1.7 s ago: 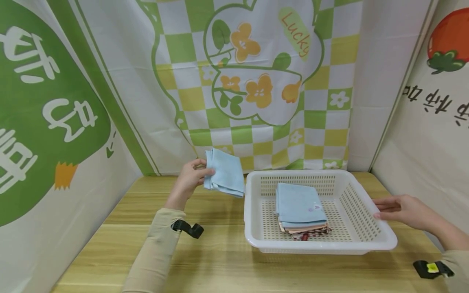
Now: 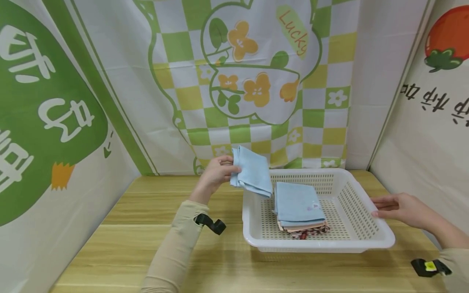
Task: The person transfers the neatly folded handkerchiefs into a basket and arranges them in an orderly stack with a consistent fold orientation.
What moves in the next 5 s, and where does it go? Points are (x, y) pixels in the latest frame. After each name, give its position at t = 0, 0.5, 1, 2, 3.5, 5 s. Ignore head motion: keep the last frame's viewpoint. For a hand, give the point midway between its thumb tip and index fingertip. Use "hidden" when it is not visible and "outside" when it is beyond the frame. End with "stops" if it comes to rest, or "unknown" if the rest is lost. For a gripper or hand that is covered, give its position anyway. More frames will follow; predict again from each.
folded light blue handkerchief: (253, 171) (260, 172) (268, 174) (281, 178) (302, 185) (307, 195)
left hand: (234, 167) (242, 167) (249, 169) (261, 173) (282, 176) (283, 187)

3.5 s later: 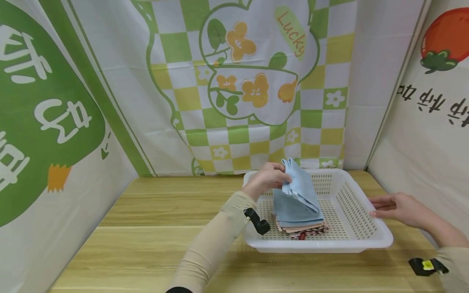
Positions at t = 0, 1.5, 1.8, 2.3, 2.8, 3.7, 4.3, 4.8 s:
folded light blue handkerchief: (300, 186) (305, 196) (305, 196) (304, 196) (303, 197) (302, 198) (299, 200) (299, 200)
left hand: (281, 176) (282, 188) (281, 188) (280, 188) (278, 188) (276, 187) (272, 184) (265, 179)

